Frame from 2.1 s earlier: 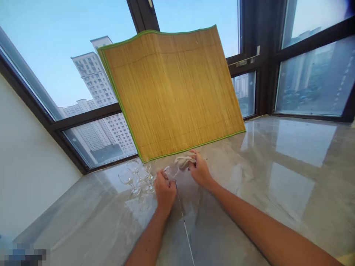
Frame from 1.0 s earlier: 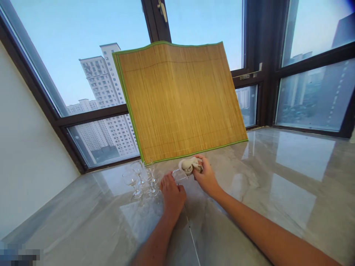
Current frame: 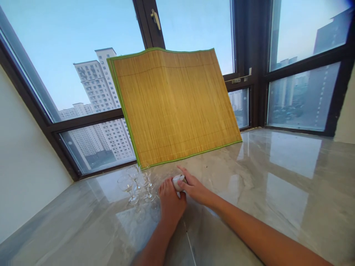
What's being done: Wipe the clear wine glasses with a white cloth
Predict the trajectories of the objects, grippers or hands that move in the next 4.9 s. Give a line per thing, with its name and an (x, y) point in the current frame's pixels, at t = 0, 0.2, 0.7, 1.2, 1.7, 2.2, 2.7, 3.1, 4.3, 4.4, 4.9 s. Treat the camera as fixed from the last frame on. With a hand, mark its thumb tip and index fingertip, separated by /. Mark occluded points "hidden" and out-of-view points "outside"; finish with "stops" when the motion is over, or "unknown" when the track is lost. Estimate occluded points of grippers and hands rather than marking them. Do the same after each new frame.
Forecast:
white cloth: (179, 183) (178, 182) (181, 180) (181, 179) (182, 180) (184, 179) (187, 177) (191, 176) (188, 175) (192, 170) (200, 165)
clear wine glass: (175, 184) (175, 183) (179, 181) (181, 181) (182, 182) (183, 181) (183, 180) (184, 179) (183, 179) (188, 173) (196, 166)
left hand: (178, 187)/(176, 179) (178, 186)/(175, 177) (183, 187)/(176, 174) (183, 184)/(179, 175) (185, 183)/(183, 177) (187, 183)/(184, 177) (187, 184)/(182, 176) (189, 185)/(184, 178) (170, 181)/(174, 178) (164, 182)/(166, 180) (149, 184)/(133, 181)
right hand: (178, 181)/(175, 166) (178, 184)/(177, 163) (183, 169)/(181, 162) (184, 170)/(181, 161) (185, 170)/(181, 163) (185, 170)/(182, 164) (190, 165)/(190, 161) (195, 164)/(197, 162) (183, 181)/(184, 167) (188, 176)/(189, 163) (198, 170)/(199, 159)

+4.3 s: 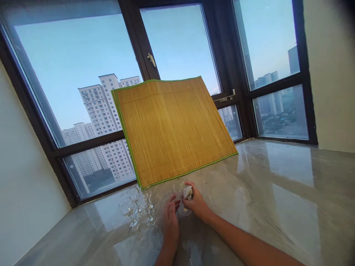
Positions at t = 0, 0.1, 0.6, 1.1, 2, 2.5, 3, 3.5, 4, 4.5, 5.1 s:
white cloth: (188, 194) (192, 188) (199, 181) (200, 184) (206, 175) (194, 194) (193, 190) (193, 197) (183, 198) (184, 191) (178, 198)
clear wine glass: (182, 198) (187, 192) (195, 184) (195, 184) (193, 181) stops
clear wine glass: (146, 211) (146, 211) (144, 206) (143, 206) (150, 202) (155, 204) (159, 200) (163, 200) (168, 203) (175, 201) (174, 202)
left hand: (171, 201)/(175, 197) (165, 202)/(167, 200) (151, 206)/(135, 203) (150, 204)/(135, 206) (154, 200)/(148, 198) (160, 200)/(154, 196) (165, 200)/(156, 194) (167, 201)/(158, 194) (171, 204)/(162, 196) (179, 205)/(174, 198) (178, 204)/(172, 196)
right hand: (184, 200)/(184, 185) (189, 194)/(189, 180) (198, 187)/(198, 175) (199, 187)/(201, 179) (201, 174)/(210, 165) (194, 195)/(195, 194) (194, 194)/(190, 181) (198, 207)/(190, 186) (186, 202)/(182, 180) (187, 196)/(185, 174) (183, 199)/(175, 181)

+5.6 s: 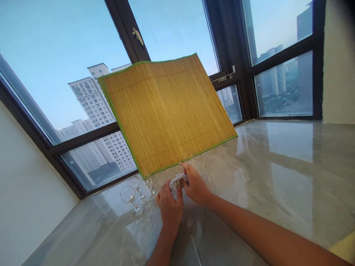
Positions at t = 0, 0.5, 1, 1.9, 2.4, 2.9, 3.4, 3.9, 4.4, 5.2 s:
white cloth: (179, 181) (178, 184) (183, 172) (185, 195) (186, 200) (186, 199) (196, 180) (199, 183) (208, 153) (181, 177)
clear wine glass: (174, 185) (173, 186) (171, 182) (177, 190) (179, 191) (180, 189) (194, 173) stops
clear wine glass: (131, 198) (131, 198) (131, 198) (131, 198) (131, 198) (131, 198) (131, 198) (128, 198) (132, 194) (171, 187)
left hand: (177, 188)/(171, 181) (177, 187)/(172, 182) (172, 186)/(167, 181) (170, 186)/(172, 180) unknown
right hand: (184, 180)/(179, 165) (183, 189)/(175, 171) (192, 175)/(188, 160) (181, 194)/(178, 173) (179, 196)/(176, 179) (181, 193)/(178, 176) (195, 176)/(195, 164) (199, 177)/(198, 162) (210, 157)/(209, 145) (185, 180)/(180, 165)

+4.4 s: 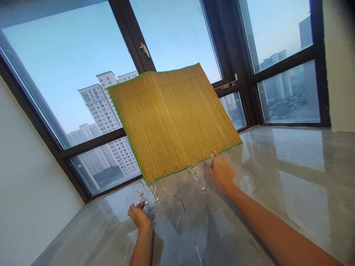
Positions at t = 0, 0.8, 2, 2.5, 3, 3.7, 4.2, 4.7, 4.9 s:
white cloth: (212, 160) (185, 184) (180, 190) (182, 196) (177, 189) (179, 198) (176, 197) (180, 206) (179, 207)
clear wine glass: (136, 199) (175, 194) (170, 194) (177, 197) (171, 192) (173, 196) (172, 197) (174, 204) (175, 204)
left hand: (133, 204)/(136, 200) (181, 199)/(183, 192) (168, 194)/(169, 189) (178, 198)/(179, 190) (169, 194)/(168, 189) (171, 194)/(173, 190) (170, 195)/(174, 191) (169, 196)/(175, 198) (171, 197)/(176, 200)
right hand: (214, 164)/(213, 152) (189, 187)/(184, 172) (183, 205)/(177, 179) (180, 206)/(177, 178) (188, 189)/(182, 175) (182, 210)/(174, 184) (179, 197)/(174, 178) (178, 226)/(172, 186) (178, 227)/(170, 189)

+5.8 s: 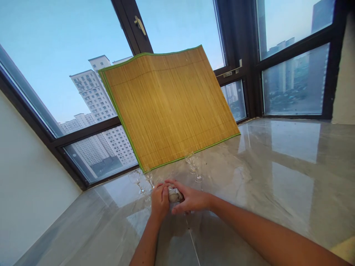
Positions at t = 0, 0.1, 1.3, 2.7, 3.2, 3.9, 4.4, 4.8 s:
white cloth: (175, 197) (174, 196) (173, 190) (171, 190) (171, 188) (174, 184) (178, 180) (178, 195)
clear wine glass: (171, 194) (170, 194) (170, 190) (168, 190) (169, 188) (170, 185) (161, 184) (168, 184)
left hand: (166, 186)/(173, 188) (165, 186)/(173, 187) (165, 184)/(173, 187) (162, 184)/(171, 186) (163, 184)/(169, 184) (162, 183)/(168, 181) (147, 182)/(155, 181) (156, 179)/(159, 179)
right hand: (173, 215)/(165, 181) (172, 214)/(164, 181) (175, 190)/(171, 176) (176, 191)/(169, 174) (177, 186)/(171, 173) (181, 179)/(176, 171) (185, 174)/(180, 168) (181, 185)/(174, 180)

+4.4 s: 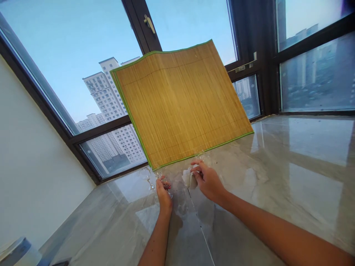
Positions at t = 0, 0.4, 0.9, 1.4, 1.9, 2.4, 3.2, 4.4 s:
white cloth: (189, 177) (189, 193) (189, 200) (183, 204) (184, 201) (184, 199) (182, 196) (186, 196)
clear wine glass: (171, 181) (178, 181) (175, 182) (176, 181) (176, 177) (179, 174) (178, 170) (187, 166)
left hand: (158, 178)/(165, 178) (166, 176)/(169, 176) (157, 180)/(161, 180) (155, 179)/(155, 177) (158, 178)/(160, 177) (160, 176)/(162, 177) (163, 176)/(164, 177) (163, 176)/(166, 178)
right hand: (196, 171)/(191, 165) (192, 183)/(184, 177) (189, 189)/(182, 188) (185, 200)/(175, 193) (186, 196)/(176, 187) (186, 194)/(177, 185) (184, 192)/(174, 180) (183, 192)/(180, 176)

